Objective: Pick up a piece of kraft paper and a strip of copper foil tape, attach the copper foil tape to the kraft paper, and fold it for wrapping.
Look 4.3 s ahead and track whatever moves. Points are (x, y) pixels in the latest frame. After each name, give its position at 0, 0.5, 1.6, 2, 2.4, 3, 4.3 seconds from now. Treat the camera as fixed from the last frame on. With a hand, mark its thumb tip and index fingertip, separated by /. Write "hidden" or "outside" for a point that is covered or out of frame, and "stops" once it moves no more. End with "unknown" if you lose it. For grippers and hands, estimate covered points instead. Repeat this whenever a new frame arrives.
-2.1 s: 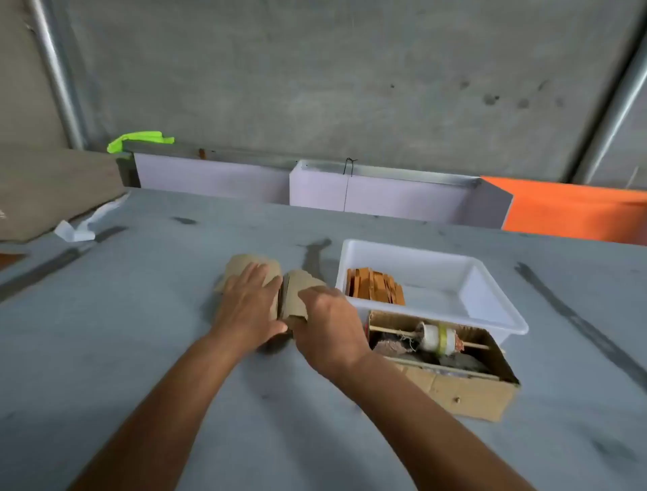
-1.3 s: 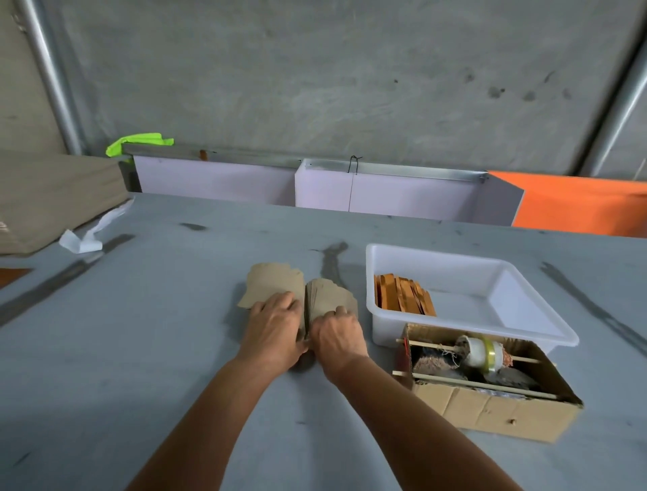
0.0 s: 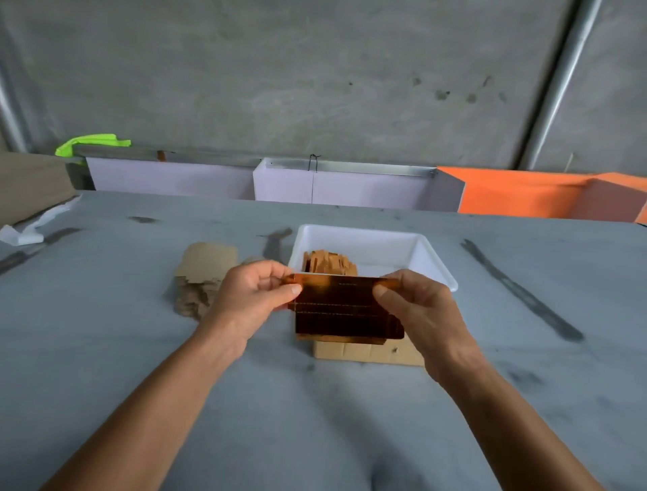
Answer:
copper foil kraft card: (347, 308) (378, 406) (375, 417) (376, 419) (376, 419) (383, 419) (372, 416)
left hand: (297, 289)/(300, 280) (336, 414)/(341, 418) (353, 443)/(349, 434) (353, 428)/(346, 440) (350, 435)/(336, 435) outside/(354, 473) (360, 414)/(355, 392)
right hand: (375, 285)/(368, 289) (410, 430)/(410, 430) (407, 441)/(407, 442) (401, 438)/(411, 443) (408, 442)/(414, 439) outside/(403, 485) (401, 390)/(391, 379)

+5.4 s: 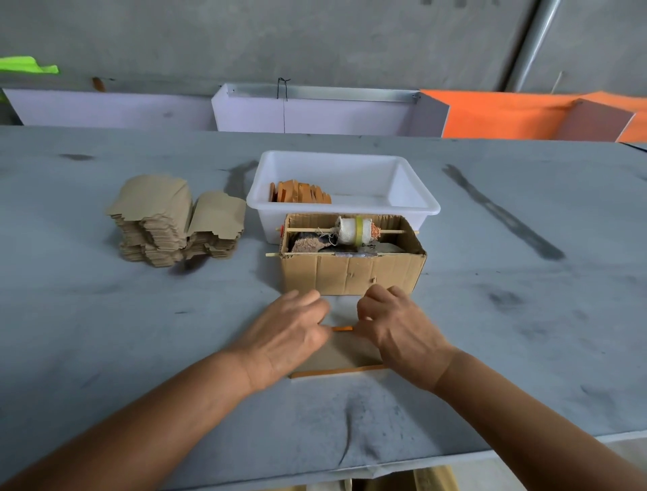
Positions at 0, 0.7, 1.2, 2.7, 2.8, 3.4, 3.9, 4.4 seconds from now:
copper foil kraft card: (340, 350) (337, 350) (336, 340) (333, 247) (333, 248) (330, 258) (339, 276) (343, 288)
left hand: (296, 351)/(298, 356) (295, 327)/(332, 312) (311, 362)/(320, 342) (306, 252)/(306, 253) (305, 252)/(304, 253) (302, 257)/(299, 254) (312, 277)/(294, 260) (317, 300)/(315, 290)
right hand: (370, 339)/(365, 348) (383, 338)/(361, 338) (372, 344)/(374, 350) (373, 259)/(362, 264) (371, 264)/(363, 268) (355, 279)/(368, 269) (350, 295)/(363, 287) (362, 305)/(369, 291)

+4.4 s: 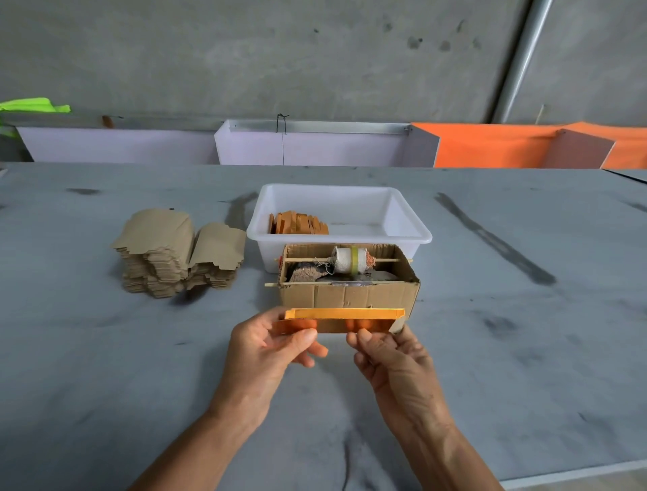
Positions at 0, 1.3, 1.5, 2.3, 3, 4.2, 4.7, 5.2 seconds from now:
copper foil kraft card: (339, 320) (346, 335) (348, 333) (323, 320) (313, 302) (319, 308) (323, 311) (324, 305)
left hand: (314, 333)/(312, 322) (333, 342)/(330, 332) (330, 353)/(322, 330) (326, 327)/(323, 328) (312, 304)/(312, 307) (318, 308)/(316, 309) (324, 313)/(321, 314) (327, 308)/(323, 307)
right hand: (357, 337)/(364, 323) (343, 345)/(339, 353) (342, 345)/(343, 356) (344, 331)/(343, 334) (366, 269)/(375, 273) (353, 279)/(369, 263) (356, 275)/(359, 268) (358, 272)/(360, 261)

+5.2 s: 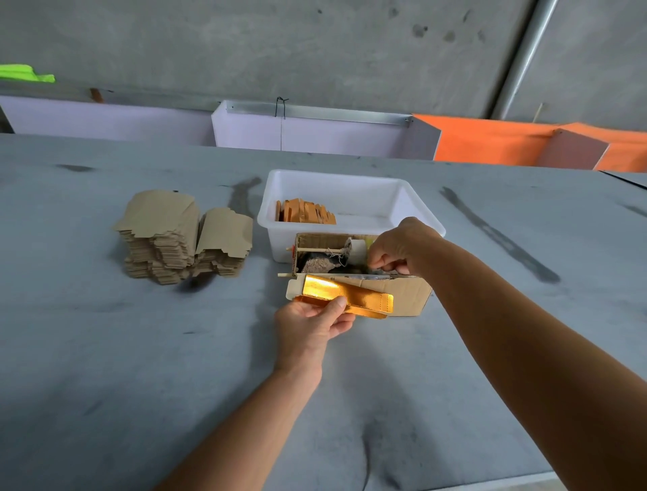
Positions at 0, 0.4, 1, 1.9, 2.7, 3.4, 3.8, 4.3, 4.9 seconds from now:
copper foil kraft card: (342, 297) (342, 294) (341, 294) (344, 295) (341, 299) (339, 316) (341, 320) stops
left hand: (344, 299)/(340, 299) (340, 295)/(338, 295) (340, 294)/(337, 297) (342, 295)/(339, 302) (345, 302)/(343, 299) (345, 318)/(347, 319) (346, 322)/(348, 322) (345, 321)/(347, 323) (353, 322)/(347, 319)
right hand: (375, 264)/(378, 253) (378, 263)/(383, 253) (381, 283)/(393, 265) (376, 298)/(393, 289) (370, 325)/(387, 320) (357, 339)/(363, 327) (357, 340)/(364, 331) (355, 342)/(353, 323) (354, 347)/(348, 324)

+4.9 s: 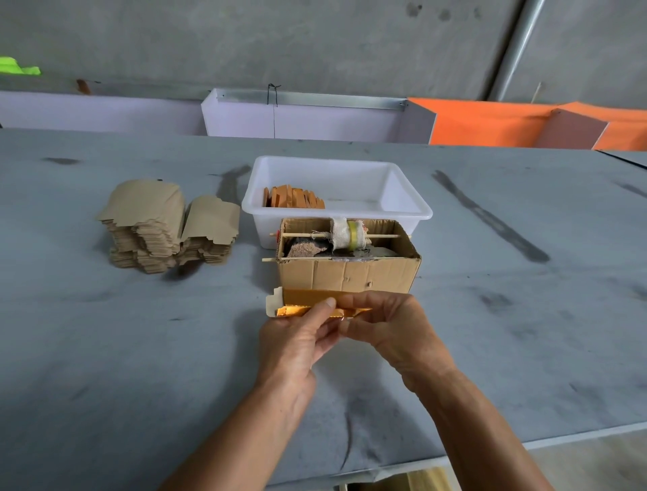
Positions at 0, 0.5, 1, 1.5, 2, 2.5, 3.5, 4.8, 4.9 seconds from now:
copper foil kraft card: (321, 305) (322, 307) (332, 298) (337, 309) (339, 311) (347, 302) (294, 171) hidden hidden
copper foil kraft card: (211, 219) (211, 219) (211, 219) (211, 219) (211, 219) (211, 219) (211, 219) (210, 205) (208, 204)
left hand: (335, 303)/(329, 300) (339, 306)/(329, 302) (338, 291)/(321, 289) (343, 305)/(322, 297) (348, 309)/(333, 303) (347, 309)/(340, 308) (271, 192)/(272, 187) (168, 203)/(192, 198) (167, 209)/(195, 200)
right hand: (336, 327)/(330, 305) (335, 325)/(343, 280) (337, 317)/(391, 276) (342, 320)/(369, 293) (350, 324)/(350, 318) (347, 301)/(361, 306) (292, 181)/(291, 183) (202, 235)/(207, 232) (208, 235)/(201, 229)

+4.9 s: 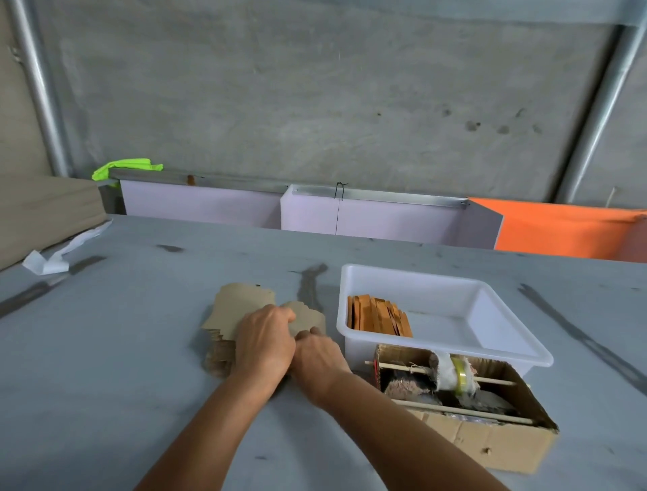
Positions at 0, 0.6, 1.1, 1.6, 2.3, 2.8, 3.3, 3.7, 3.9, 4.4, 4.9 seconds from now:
copper foil kraft card: (303, 321) (293, 328) (330, 306) (403, 375) (469, 475) outside outside (456, 486) (461, 489) (454, 483) outside
left hand: (269, 328)/(295, 319) (250, 334)/(261, 311) (295, 296)/(276, 283) (362, 348)/(357, 340) outside outside outside outside outside outside outside
right hand: (300, 355)/(291, 345) (326, 318)/(315, 320) (360, 305)/(358, 305) (442, 376)/(437, 377) outside outside outside outside outside outside outside

